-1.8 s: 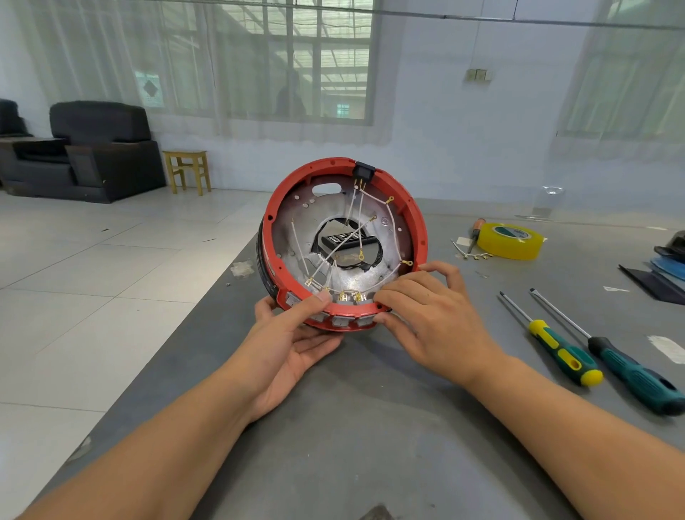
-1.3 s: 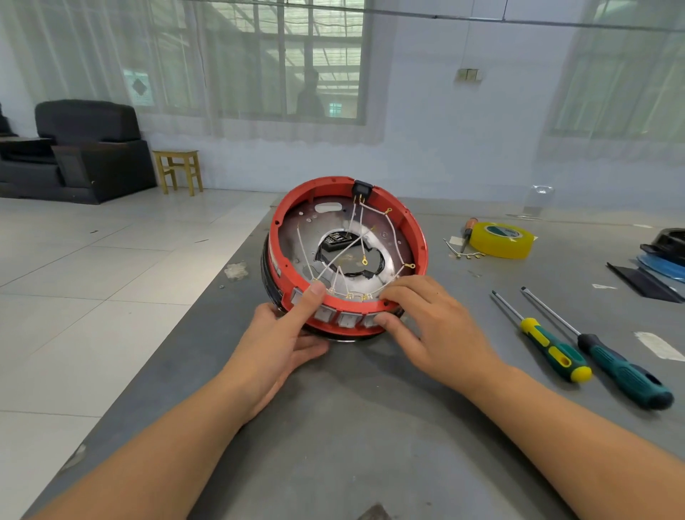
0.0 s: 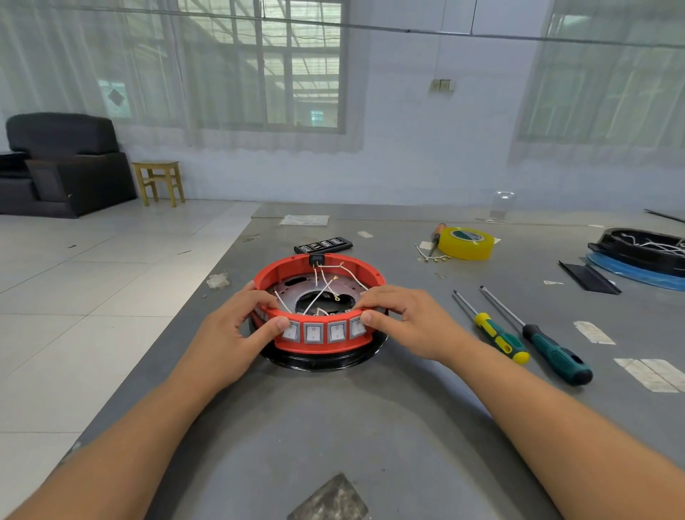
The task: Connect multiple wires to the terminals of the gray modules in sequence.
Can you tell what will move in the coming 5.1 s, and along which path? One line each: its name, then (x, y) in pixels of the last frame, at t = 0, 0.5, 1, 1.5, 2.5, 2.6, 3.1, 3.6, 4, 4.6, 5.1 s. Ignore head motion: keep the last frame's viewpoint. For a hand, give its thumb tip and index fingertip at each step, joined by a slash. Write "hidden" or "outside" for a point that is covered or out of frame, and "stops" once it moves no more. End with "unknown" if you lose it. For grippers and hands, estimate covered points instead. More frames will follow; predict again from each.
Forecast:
red round appliance housing: (319, 311) (323, 292) (326, 282) (326, 282) (311, 305) stops
white wire with brass terminals: (431, 256) (431, 256) (419, 252) (408, 257) (322, 266) (316, 271) (306, 277) (305, 278) (303, 281) (306, 279) (328, 257)
left hand: (283, 319)/(279, 308) (346, 313)/(337, 309) (349, 299)/(340, 295) (351, 299)/(343, 295) (337, 304)/(330, 287) (334, 300)/(330, 287) (299, 281)/(308, 278) (285, 278)/(301, 274) (304, 274)/(310, 284) (302, 270)/(306, 272) (279, 273)/(249, 260)
right hand: (363, 314)/(354, 306) (409, 269)/(407, 260) (425, 261)/(428, 256) (423, 264)/(424, 260) (329, 267)/(330, 283) (320, 272)/(323, 288) (337, 271)/(330, 269) (339, 275)/(331, 276) (328, 285)/(328, 283) (316, 286)/(319, 285) (346, 272)/(343, 274)

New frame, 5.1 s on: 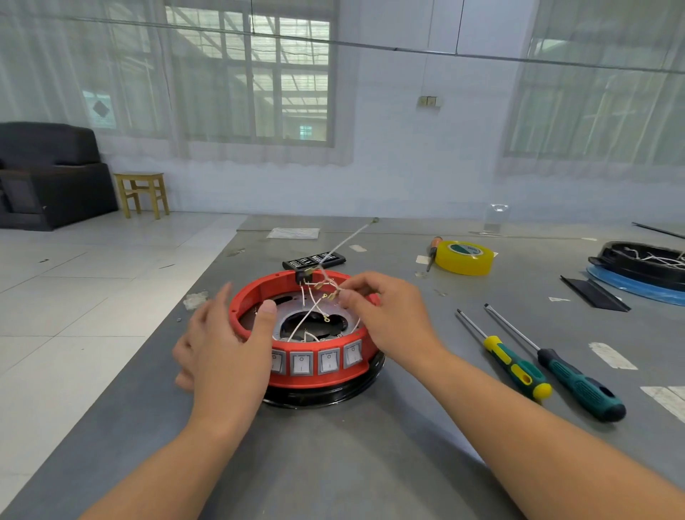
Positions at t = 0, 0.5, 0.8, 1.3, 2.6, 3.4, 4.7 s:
red round appliance housing: (306, 337) (308, 314) (306, 303) (303, 286) (321, 271) stops
white wire with brass terminals: (323, 276) (341, 269) (330, 269) (322, 271) (308, 290) (296, 304) (301, 300)
left hand: (265, 296)/(230, 280) (295, 305)/(252, 286) unknown
right hand: (342, 293)/(339, 294) (350, 293)/(349, 290) (345, 292)/(343, 285) (340, 296)/(335, 289) (324, 318)/(322, 311) (314, 326)/(313, 319) (315, 332)/(312, 329)

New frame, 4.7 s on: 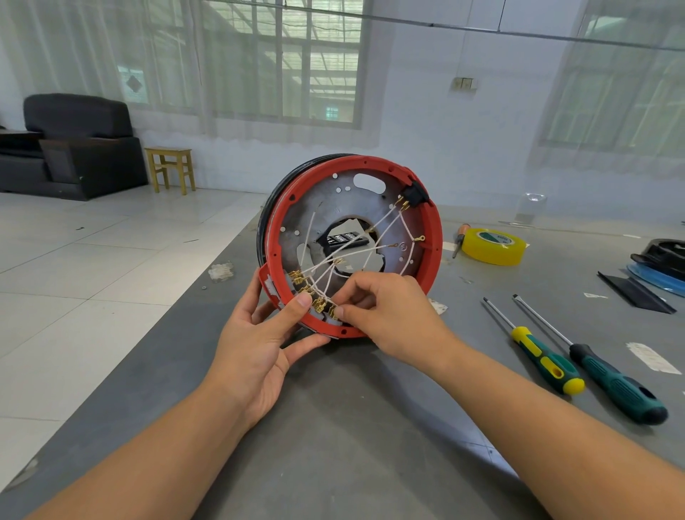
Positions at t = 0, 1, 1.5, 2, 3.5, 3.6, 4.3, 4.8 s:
red round appliance housing: (350, 246) (357, 246) (359, 246) (362, 246) (359, 246) (360, 246) stops
white wire with brass terminals: (325, 274) (335, 267) (334, 269) (332, 273) (328, 270) (330, 270) (340, 276) (339, 277)
left hand: (311, 303)/(294, 266) (317, 313)/(292, 262) (318, 315)/(296, 265) (320, 317)/(300, 265) (319, 320)/(285, 269) (320, 319)/(287, 267) (316, 322)/(295, 281) (311, 325)/(294, 284)
right hand: (338, 308)/(335, 304) (331, 302)/(334, 300) (337, 293)/(340, 301) stops

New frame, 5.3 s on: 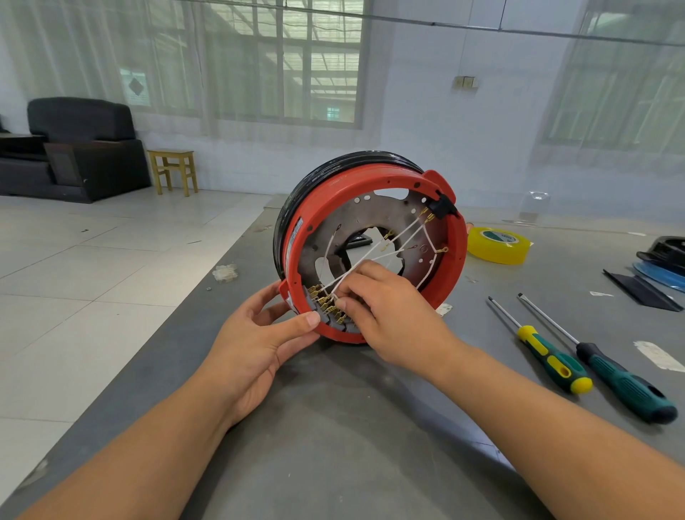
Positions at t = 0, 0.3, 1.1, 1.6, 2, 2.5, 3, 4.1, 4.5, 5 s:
red round appliance housing: (370, 247) (368, 247) (370, 247) (376, 247) (372, 247) (358, 247) (358, 247) (356, 247) stops
white wire with brass terminals: (344, 277) (340, 275) (343, 275) (341, 277) (344, 280) (345, 284) (347, 284) (344, 283) (345, 282) (338, 248)
left hand: (316, 324)/(297, 284) (316, 325)/(297, 286) (317, 328)/(297, 287) (324, 325)/(301, 284) (328, 305)/(287, 261) (321, 327)/(288, 280) (321, 329)/(288, 280) (320, 327)/(287, 281) (321, 328)/(287, 281) (325, 329)/(287, 288)
right hand: (342, 294)/(339, 297) (339, 295)/(336, 297) (332, 303)/(332, 305) (330, 297)/(331, 302) (334, 298)/(333, 303) (334, 301)/(336, 305) (337, 298)/(339, 304) (335, 298)/(335, 304) (333, 299)/(333, 303) (327, 304)/(331, 308)

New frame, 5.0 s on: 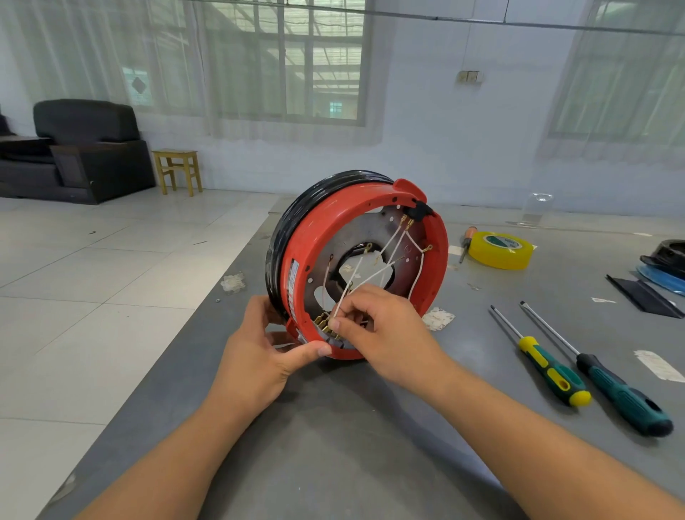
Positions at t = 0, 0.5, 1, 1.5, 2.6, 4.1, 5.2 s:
red round appliance housing: (356, 264) (356, 260) (357, 301) (369, 345) (369, 348) (362, 354) (372, 342)
white wire with brass terminals: (344, 295) (332, 264) (320, 293) (320, 293) (387, 321) (390, 362) (373, 326)
yellow and green screwdriver: (546, 363) (546, 363) (546, 363) (546, 363) (546, 363) (546, 363) (470, 346)
teal and black screwdriver: (600, 376) (600, 376) (600, 376) (600, 376) (600, 376) (600, 376) (488, 342)
left hand: (331, 348)/(294, 306) (332, 341)/(297, 301) (303, 304)/(278, 302) (328, 326)/(275, 379) (362, 329)/(369, 319) (379, 335)/(398, 345) (387, 386)/(378, 350)
right hand: (332, 322)/(336, 326) (343, 325)/(336, 319) (406, 325)/(438, 277) (435, 330)/(430, 289) (435, 327)/(426, 299) (443, 321)/(433, 295) (473, 361)/(479, 355)

